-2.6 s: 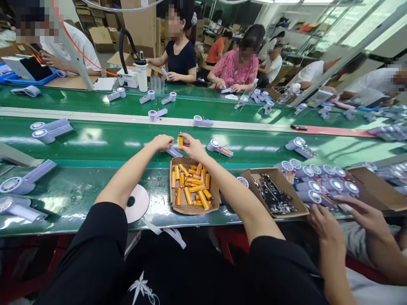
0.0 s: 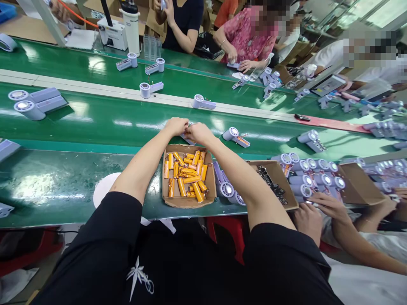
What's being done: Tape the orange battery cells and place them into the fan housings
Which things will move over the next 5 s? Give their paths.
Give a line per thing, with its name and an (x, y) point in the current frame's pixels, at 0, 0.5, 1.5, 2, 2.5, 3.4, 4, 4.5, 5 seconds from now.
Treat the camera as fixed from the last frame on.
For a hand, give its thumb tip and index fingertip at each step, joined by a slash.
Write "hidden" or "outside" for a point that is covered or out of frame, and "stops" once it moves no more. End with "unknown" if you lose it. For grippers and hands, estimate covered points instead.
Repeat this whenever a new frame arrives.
white tape roll: (108, 190) (108, 190) (108, 190) (108, 190) (108, 190) (112, 193) (114, 195) (112, 170) (110, 171)
lavender fan housing: (185, 136) (189, 137) (202, 128) (208, 128) (207, 134) (222, 131) (223, 138) stops
orange battery cell: (189, 134) (192, 137) (205, 130) (212, 130) (212, 137) (226, 134) (230, 145) stops
left hand: (186, 127)/(186, 128) (189, 129)/(189, 129) (201, 124)/(194, 125) (203, 123)/(196, 123) (206, 126)/(204, 126) (215, 127)/(211, 125) (112, 221)/(118, 200) (127, 196)/(128, 182) (125, 200)/(125, 182)
right hand: (186, 138)/(185, 135) (188, 140)/(186, 137) (197, 128)/(197, 131) (201, 128)/(202, 132) (222, 122)/(221, 129) unknown

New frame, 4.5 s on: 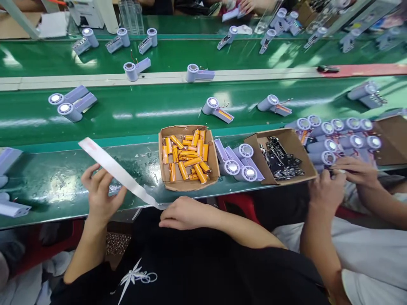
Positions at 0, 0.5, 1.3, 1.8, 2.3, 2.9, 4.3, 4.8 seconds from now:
white tape roll: (108, 163) (106, 165) (151, 171) (154, 174) (118, 178) stops
lavender fan housing: (76, 108) (76, 108) (76, 108) (76, 108) (76, 108) (76, 108) (140, 107) (139, 109)
orange battery cell: hidden hidden (184, 161) (186, 155) (193, 177) (180, 190) (203, 173) (152, 101)
left hand: (128, 185)/(124, 172) (127, 189)/(122, 173) (145, 187)/(154, 176) (158, 189)/(164, 177) (129, 188)/(127, 177) (175, 195)/(179, 195) (139, 118)/(141, 114) (146, 108)/(146, 110)
right hand: (158, 227)/(160, 227) (160, 179)/(167, 173) (184, 166)/(182, 156) (178, 163)/(182, 146) (186, 189)/(190, 167) (175, 200)/(172, 181) (197, 186)/(200, 165) (153, 111)/(150, 100)

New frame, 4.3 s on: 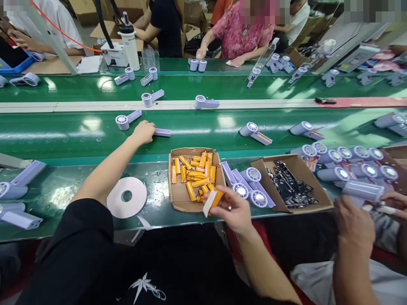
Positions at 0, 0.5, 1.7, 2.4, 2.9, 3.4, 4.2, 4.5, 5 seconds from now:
white tape roll: (127, 197) (127, 197) (126, 197) (137, 177) (132, 177) (141, 181) (149, 184) stops
lavender fan housing: (155, 131) (155, 134) (165, 133) (171, 132) (174, 133) (179, 146) stops
orange battery cell: (214, 199) (166, 127) (173, 136) (180, 134) (183, 135) (188, 149) stops
left hand: (151, 139)/(154, 135) (158, 131)/(158, 133) (128, 217)/(131, 199) (143, 193)/(140, 181) (141, 193)/(135, 182) (152, 201)/(143, 186) (155, 201)/(149, 185) stops
right hand: (207, 211)/(210, 190) (166, 134)/(163, 125) (216, 193)/(209, 191) (184, 135)/(185, 135) (185, 135)/(187, 132) (170, 244)/(176, 245) (193, 178)/(192, 171) (193, 179)/(190, 176) (191, 178)/(188, 176)

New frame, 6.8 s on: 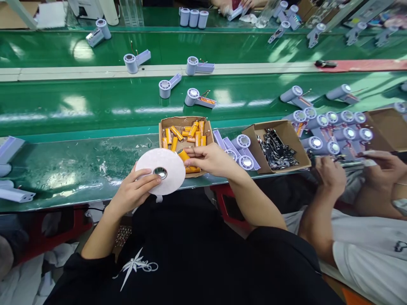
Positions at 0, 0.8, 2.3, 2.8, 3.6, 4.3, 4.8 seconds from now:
white tape roll: (160, 172) (129, 170) (133, 169) stops
lavender fan housing: (169, 86) (169, 86) (159, 109) (163, 109) (167, 107) (175, 105) (181, 106)
orange battery cell: (184, 157) (234, 135) (190, 107) (174, 100) (174, 107) (180, 101) (190, 105)
left hand: (148, 186)/(160, 180) (135, 187)/(137, 173) (156, 115)/(159, 113) (163, 110)/(165, 109) (172, 103)/(172, 104) (177, 101)/(177, 101) (183, 101)/(183, 102)
right hand: (182, 163)/(179, 152) (235, 134)/(237, 121) (187, 117)/(187, 105) (173, 108)/(172, 102) (173, 115)/(171, 113) (179, 113)/(177, 111) (189, 106)/(188, 106)

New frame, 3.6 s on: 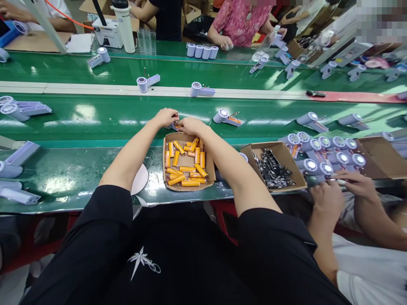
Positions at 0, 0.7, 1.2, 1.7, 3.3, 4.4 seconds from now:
white tape roll: (137, 179) (137, 179) (137, 179) (137, 179) (132, 169) (159, 178)
lavender fan housing: (173, 125) (180, 124) (185, 125) (191, 127) (235, 122) (235, 122)
orange battery cell: (179, 125) (185, 122) (194, 126) (202, 124) (241, 127) (241, 127)
left hand: (177, 120)/(177, 120) (182, 118)/(182, 119) (187, 119)/(187, 119) (191, 121)/(191, 120) (147, 188)/(140, 175) (149, 193)/(165, 188)
right hand: (177, 131)/(176, 129) (183, 129)/(181, 127) (193, 124)/(191, 124) (199, 128)/(196, 124) (158, 220)/(165, 221) (176, 183)/(177, 178)

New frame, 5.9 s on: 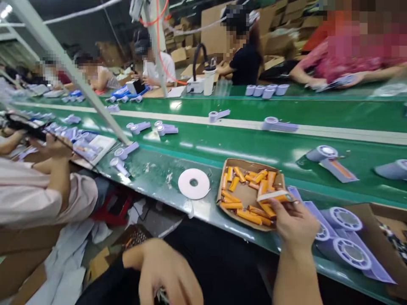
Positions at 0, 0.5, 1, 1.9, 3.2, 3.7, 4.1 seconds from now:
lavender fan housing: (120, 166) (122, 164) (196, 155) (203, 149) (236, 153) (233, 154) (242, 154)
orange battery cell: (277, 197) (274, 197) (278, 199) (270, 196) (246, 150) (241, 155) (249, 157)
left hand: (171, 261)/(176, 246) (127, 170)/(128, 162) (193, 155)/(194, 154) (203, 152)/(204, 151) (239, 145)/(237, 149) (241, 144)/(239, 148) (246, 143)/(243, 147)
right hand: (265, 196)/(269, 194) (265, 197)/(271, 194) (265, 198)/(271, 193) (260, 198)/(265, 189) (243, 155)/(242, 148) (238, 159)/(237, 155) (255, 157)/(254, 157)

